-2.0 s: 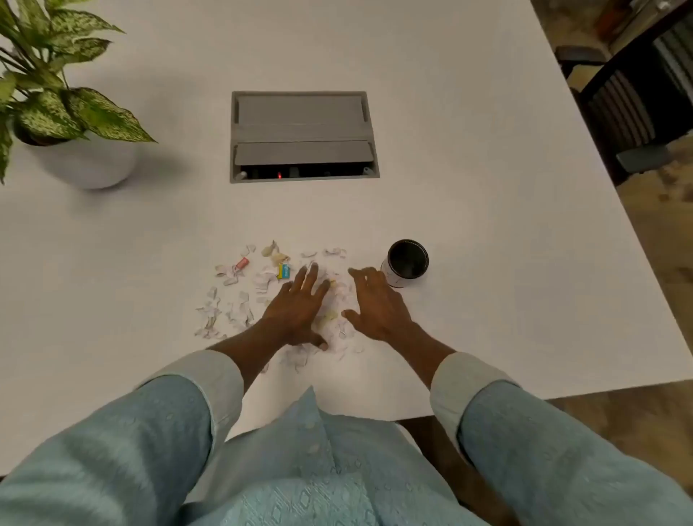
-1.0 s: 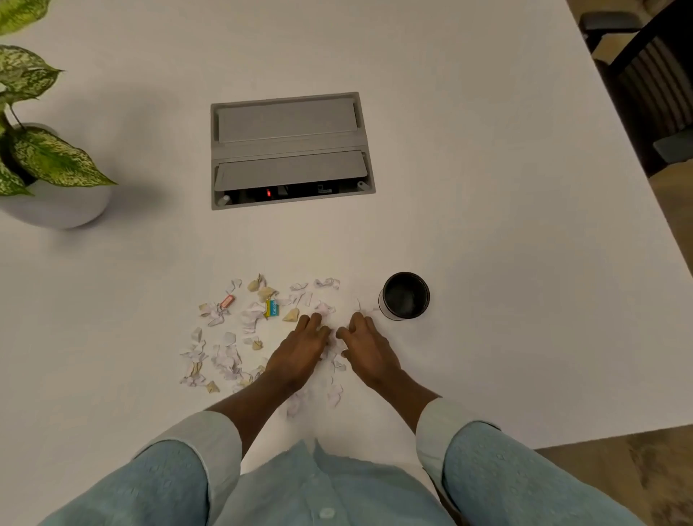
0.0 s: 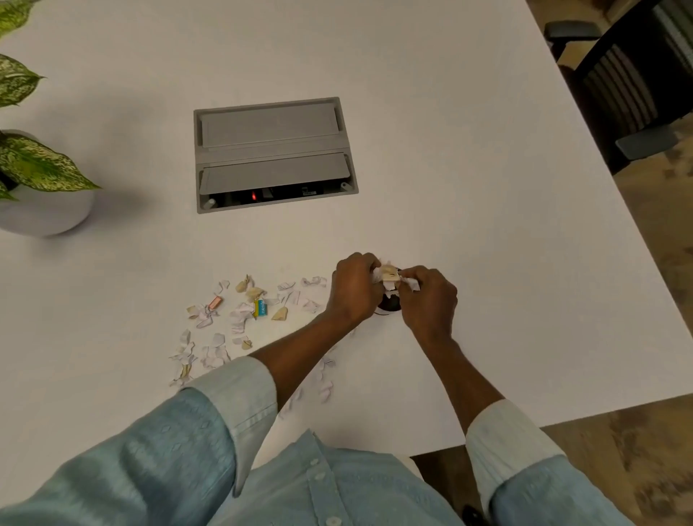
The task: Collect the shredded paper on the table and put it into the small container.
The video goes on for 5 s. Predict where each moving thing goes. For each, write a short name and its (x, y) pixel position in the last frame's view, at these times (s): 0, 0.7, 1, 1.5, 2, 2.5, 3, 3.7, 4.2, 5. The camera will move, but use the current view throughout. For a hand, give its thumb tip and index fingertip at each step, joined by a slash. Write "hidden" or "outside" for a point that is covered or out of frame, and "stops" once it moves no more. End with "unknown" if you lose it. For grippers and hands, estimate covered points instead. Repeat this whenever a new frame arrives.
bunch of paper scraps: (391, 278) (384, 292) (389, 292) (389, 292) (389, 292) (389, 292) hidden hidden hidden hidden
bunch of paper scraps: hidden hidden (326, 327) (326, 327) (320, 333) (321, 326) (384, 287) stops
bunch of paper scraps: hidden hidden hidden hidden hidden hidden hidden (304, 386) (304, 386) (309, 370)
left hand: (380, 284)/(375, 281) (354, 309)/(351, 278) (305, 336)/(292, 289) (318, 333)/(314, 272) (302, 329)/(317, 311) (302, 332)/(307, 324) (375, 291)/(370, 285) (342, 321)/(342, 301) (293, 427)/(266, 358) (288, 387)/(292, 383)
right hand: (401, 282)/(402, 277) (402, 295)/(394, 279) (328, 353)/(343, 314) (313, 359)/(338, 296) (341, 401)/(337, 367) (348, 360)/(341, 350) (392, 297)/(390, 288) (375, 308)/(375, 298) (323, 403)/(329, 345) (335, 371)/(327, 370)

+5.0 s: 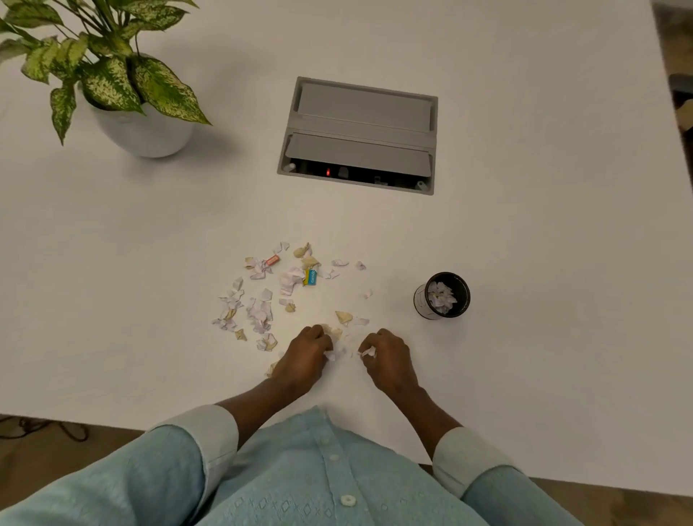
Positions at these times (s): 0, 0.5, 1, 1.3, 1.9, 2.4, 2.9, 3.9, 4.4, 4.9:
bunch of paper scraps: (343, 349) (432, 297) (440, 292) (442, 296) (442, 296) (442, 296) (442, 296) hidden hidden hidden
bunch of paper scraps: hidden hidden hidden hidden (345, 318) (349, 331) (368, 325) (445, 292) stops
left hand: (319, 359)/(324, 356) (421, 304)/(417, 297) (433, 301)/(442, 280) (375, 315)/(370, 292) (332, 370)/(336, 308) (338, 345)/(344, 332) (351, 322)/(352, 325) (397, 296)/(411, 281) (338, 351)/(351, 292) (337, 347)/(350, 288)
right hand: (368, 358)/(361, 354) (444, 304)/(447, 297) (460, 301)/(459, 286) (394, 322)/(396, 306) (352, 351)/(361, 297) (356, 358)/(355, 332) (378, 325)/(372, 321) (466, 299)/(464, 288) (391, 347)/(396, 320) (397, 351)/(395, 319)

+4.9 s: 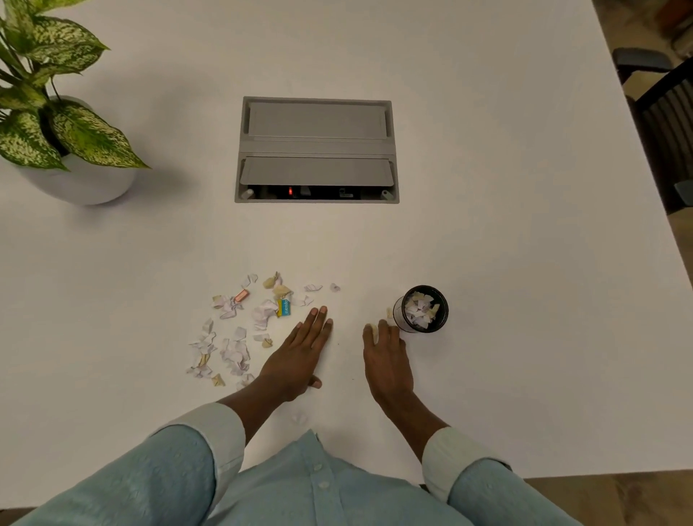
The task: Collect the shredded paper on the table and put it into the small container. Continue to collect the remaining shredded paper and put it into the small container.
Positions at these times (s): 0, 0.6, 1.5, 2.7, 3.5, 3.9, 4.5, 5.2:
bunch of paper scraps: (222, 352) (222, 352) (222, 352) (222, 352) (222, 352) (210, 362) (268, 390) (281, 383)
left hand: (321, 378)/(325, 315) (321, 379)/(325, 316) (321, 378)/(325, 316) (320, 378)/(324, 316) (318, 374)/(319, 328) (260, 389)/(235, 362) (268, 418)/(244, 360) (263, 401)/(259, 402)
right hand: (382, 373)/(377, 339) (386, 351)/(381, 349) (376, 346)/(375, 333) (376, 376)/(364, 364) (422, 327)/(408, 321) (322, 413)/(327, 394) (264, 438)/(277, 385) (303, 401)/(296, 402)

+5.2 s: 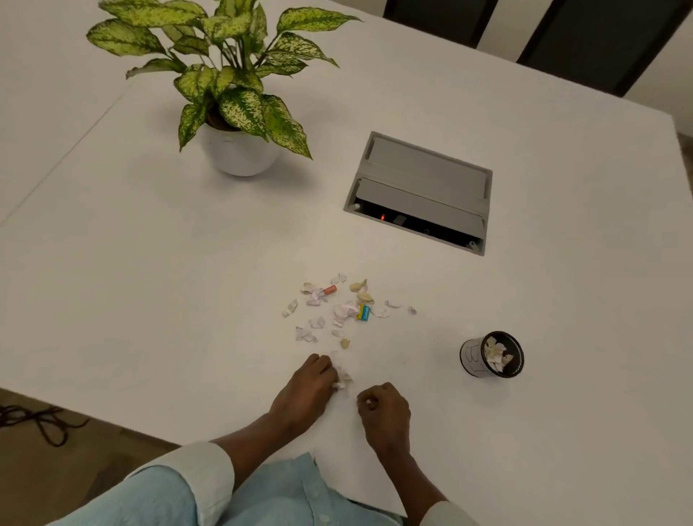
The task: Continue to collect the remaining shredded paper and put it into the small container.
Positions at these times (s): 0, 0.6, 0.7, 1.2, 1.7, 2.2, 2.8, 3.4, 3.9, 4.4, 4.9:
bunch of paper scraps: (343, 381) (481, 365) (502, 360) (507, 356) (499, 354) (499, 354) (499, 354) (499, 354) (499, 354) hidden hidden
bunch of paper scraps: hidden (346, 365) (346, 365) (346, 365) (346, 365) (346, 365) (343, 359) (350, 370) (459, 376) (528, 358) (506, 356)
left hand: (330, 390)/(330, 389) (480, 365)/(475, 362) (502, 359)/(498, 356) (510, 362)/(513, 350) (407, 370)/(403, 368) (326, 412)/(297, 368) (358, 370)/(355, 350) (324, 374)/(331, 373) (423, 373)/(431, 373) (509, 366)/(512, 353) (449, 392)/(443, 355)
right hand: (363, 404)/(358, 402) (497, 376)/(507, 375) (516, 368)/(525, 367) (533, 363)/(528, 350) (461, 375)/(462, 364) (363, 413)/(378, 363) (349, 376)/(346, 330) (359, 379)/(358, 379) (457, 379)/(465, 376) (525, 365)/(528, 349) (514, 379)/(512, 354)

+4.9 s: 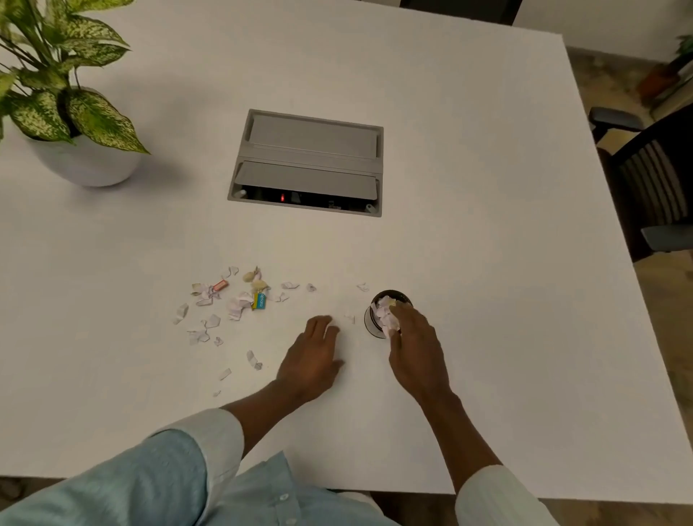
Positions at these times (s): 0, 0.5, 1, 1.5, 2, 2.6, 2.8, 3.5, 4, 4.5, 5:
left hand: (343, 361)/(335, 326) (315, 405)/(313, 338) (312, 408)/(311, 337) (315, 407)/(312, 338) (315, 408)/(310, 337) (313, 409)/(311, 336) (314, 410)/(310, 337) (311, 410)/(312, 337) (264, 379)/(257, 360) (259, 373)/(203, 371) (238, 348)/(197, 336)
right hand: (397, 335)/(393, 310) (363, 332)/(380, 314) (363, 336)/(350, 326) (353, 333)/(348, 296) (341, 327)/(335, 316) (356, 317)/(353, 316) (396, 316)/(389, 307) (400, 343)/(386, 334) (346, 329)/(334, 323) (291, 321)/(310, 290) (249, 308)/(267, 276)

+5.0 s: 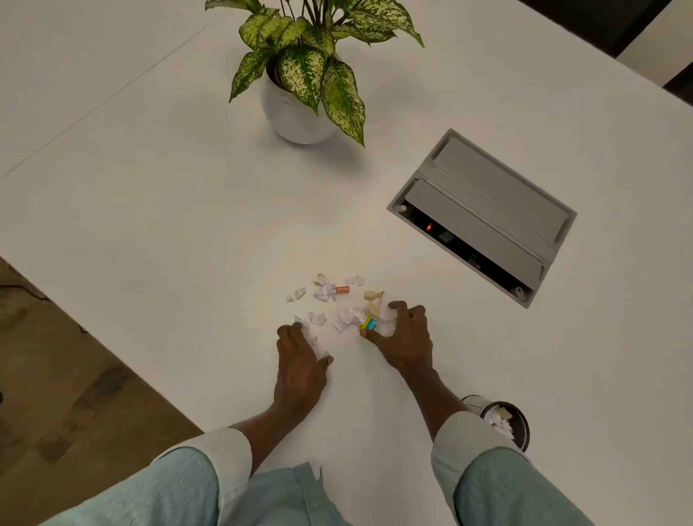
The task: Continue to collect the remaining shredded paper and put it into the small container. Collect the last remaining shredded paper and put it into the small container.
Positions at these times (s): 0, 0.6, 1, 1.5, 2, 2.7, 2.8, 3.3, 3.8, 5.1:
blue and yellow paper scrap: (369, 323) (376, 347) (406, 381) (512, 437) (512, 430) (497, 422) (500, 422) (495, 424) (495, 424) hidden
bunch of paper scraps: (336, 320) (336, 320) (336, 320) (336, 320) (336, 320) (336, 320) (336, 320) (336, 320) (342, 331) (499, 426)
left hand: (331, 360)/(302, 327) (316, 352)/(311, 336) (322, 356)/(323, 361) (471, 406)/(473, 409) (468, 419)/(473, 424) (373, 424)/(384, 388) (362, 420)/(369, 391) (336, 384)/(311, 326) (343, 359)/(351, 346) (489, 426)/(496, 428)
right hand: (361, 332)/(390, 307) (374, 355)/(375, 348) (400, 390)/(404, 384) (503, 439)/(515, 443) (514, 461)/(530, 446) (484, 445)/(488, 434) (486, 444)/(491, 434) (382, 382)/(384, 348) (365, 354)/(348, 317) (519, 452)/(525, 444)

